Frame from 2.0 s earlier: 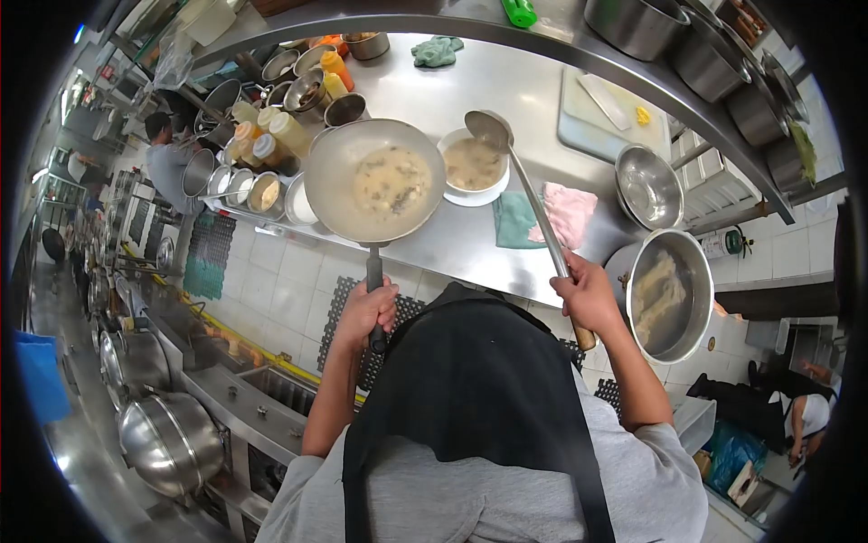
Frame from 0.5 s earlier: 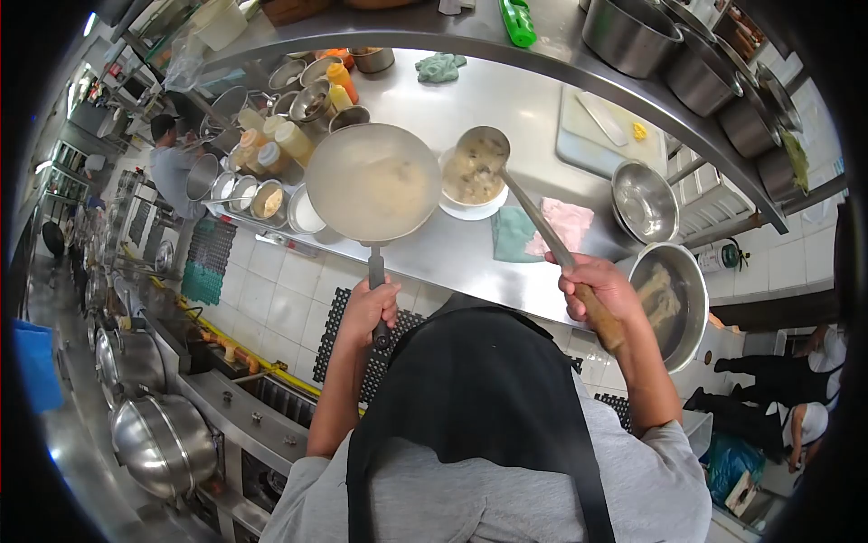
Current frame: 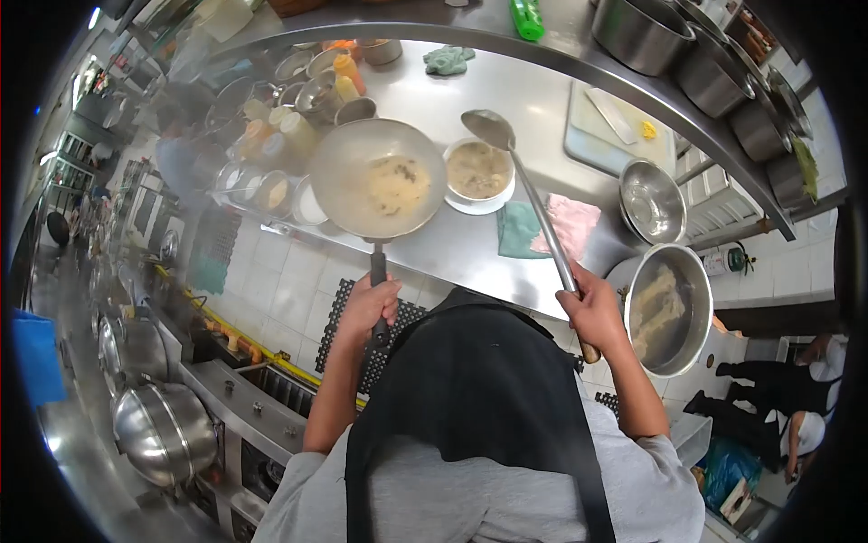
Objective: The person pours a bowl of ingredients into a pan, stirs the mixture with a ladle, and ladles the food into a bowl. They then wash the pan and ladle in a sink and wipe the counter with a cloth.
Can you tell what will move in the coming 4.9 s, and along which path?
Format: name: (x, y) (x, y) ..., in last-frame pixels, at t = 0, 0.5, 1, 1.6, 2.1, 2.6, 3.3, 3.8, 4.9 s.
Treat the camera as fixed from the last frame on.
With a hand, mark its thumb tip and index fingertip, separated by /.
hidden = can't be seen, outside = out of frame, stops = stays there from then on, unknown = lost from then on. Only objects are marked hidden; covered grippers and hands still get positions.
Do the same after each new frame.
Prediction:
metal wok pan with black handle: (377, 179) (416, 158) (414, 171) (369, 179) (389, 171) (411, 154) (407, 154) (398, 144) (394, 175)
long metal ladle with wooden grip: (534, 210) (510, 219) (527, 253) (545, 221) (521, 205) (512, 221) (514, 232) (535, 209) (458, 270)
left hand: (398, 283)/(390, 283) (431, 270)/(420, 272) (423, 281)/(414, 279) (389, 281)/(380, 283) (405, 277)/(396, 280) (426, 268)/(414, 269) (415, 265)/(404, 268) (405, 258)/(394, 262) (380, 281)/(369, 283)
right hand: (563, 293)/(563, 260) (544, 288)/(533, 272) (582, 289)/(546, 287) (565, 278)/(551, 266) (557, 298)/(562, 267) (551, 283)/(548, 250) (559, 278)/(527, 272) (557, 288)/(556, 261) (481, 363)/(466, 332)

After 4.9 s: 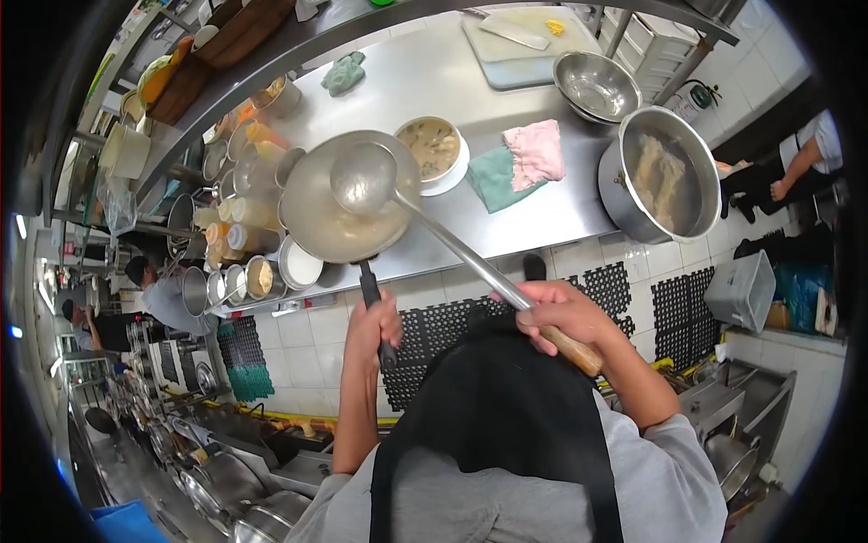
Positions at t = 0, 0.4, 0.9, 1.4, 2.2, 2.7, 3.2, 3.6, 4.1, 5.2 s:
metal wok pan with black handle: (349, 198) (510, 224) (775, 333) (778, 362) (805, 365) (800, 406) (751, 438) (738, 433) stops
long metal ladle with wooden grip: (454, 247) (556, 284) (733, 348) (745, 400) (780, 409) (763, 463) (741, 444) (731, 431) (738, 424) (740, 449)
left hand: (392, 300)/(384, 307) (460, 386)/(444, 380) (715, 408)/(711, 396) (757, 378)/(756, 371) (802, 348)/(803, 342) (808, 380)/(808, 376) (765, 418)/(768, 412) (755, 418)/(755, 419) (723, 399)/(720, 395) (754, 482)/(751, 484)
right hand: (525, 320)/(495, 300) (626, 407)/(601, 377) (708, 475)/(719, 439) (738, 450)/(745, 430) (793, 414)/(794, 408) (778, 457)/(777, 456) (763, 442)/(763, 439) (751, 435)/(751, 431) (756, 432)/(756, 428) (756, 457)/(753, 459)

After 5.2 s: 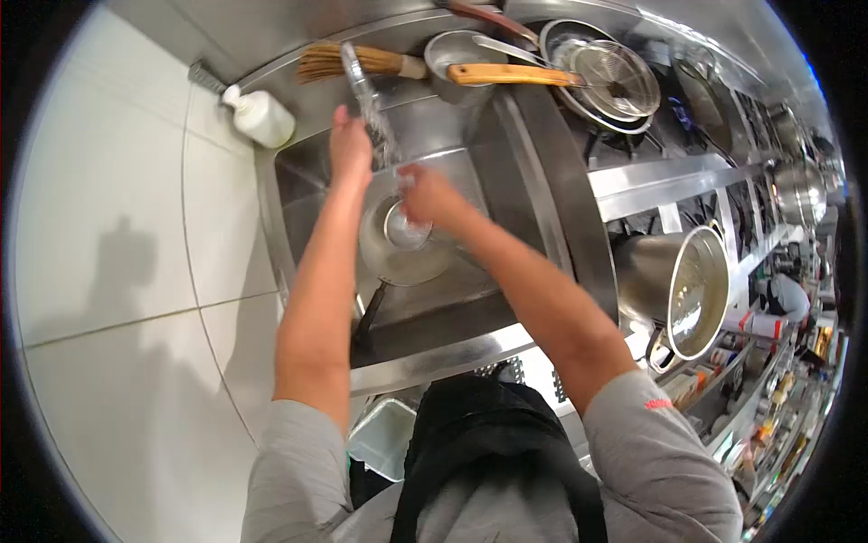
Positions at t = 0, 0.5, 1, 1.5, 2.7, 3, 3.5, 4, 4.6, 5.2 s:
long metal ladle with wooden grip: (411, 210) (491, 270) hidden hidden hidden hidden hidden hidden hidden hidden
pink and green cleaning cloths: (723, 460) (723, 460) (723, 460) (723, 460) (729, 454) (749, 424) (742, 431) (727, 438) (717, 456) (719, 458)
left hand: (359, 117)/(353, 108) (430, 272)/(424, 265) (616, 445)/(616, 428) (693, 444)/(685, 439) (759, 357)/(752, 353) (766, 358)/(760, 355) (762, 361)/(757, 358) (762, 363)/(757, 361) (755, 359)/(750, 357) (757, 371)/(751, 371)
right hand: (405, 205)/(403, 196) (604, 431)/(601, 433) (578, 472)/(574, 471) (579, 478)/(570, 480) (732, 448)/(723, 466) (744, 425)/(744, 428) (740, 430)/(739, 434) (728, 435)/(724, 446) (721, 442)/(716, 458) (723, 442)/(720, 458)

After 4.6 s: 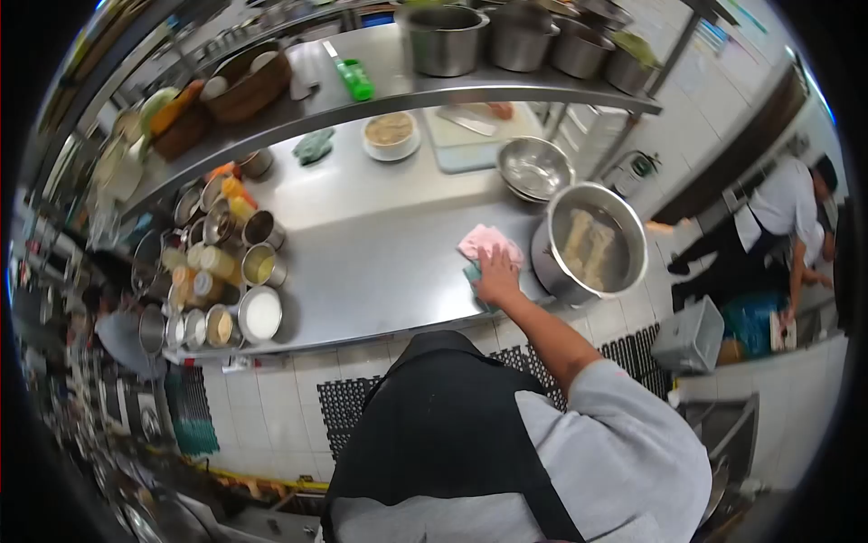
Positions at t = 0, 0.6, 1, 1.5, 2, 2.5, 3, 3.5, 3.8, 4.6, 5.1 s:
left hand: (362, 409)/(367, 406) (368, 394)/(369, 386) (361, 383)/(360, 378) (360, 344)/(356, 339) (369, 338)/(365, 333) (374, 355)/(371, 349) (389, 352)/(387, 346) (396, 348)/(394, 342) (403, 332)/(401, 327) (472, 289)/(466, 285) (523, 279)/(522, 274)
right hand: (476, 283)/(483, 249) (478, 283)/(484, 251) (479, 280)/(486, 253) (481, 284)/(490, 253) (483, 280)/(491, 251) (479, 279)/(485, 249) (480, 279)/(485, 250) (481, 279)/(485, 250) (478, 280)/(486, 251) (501, 318)/(497, 302) (577, 398)/(578, 400)

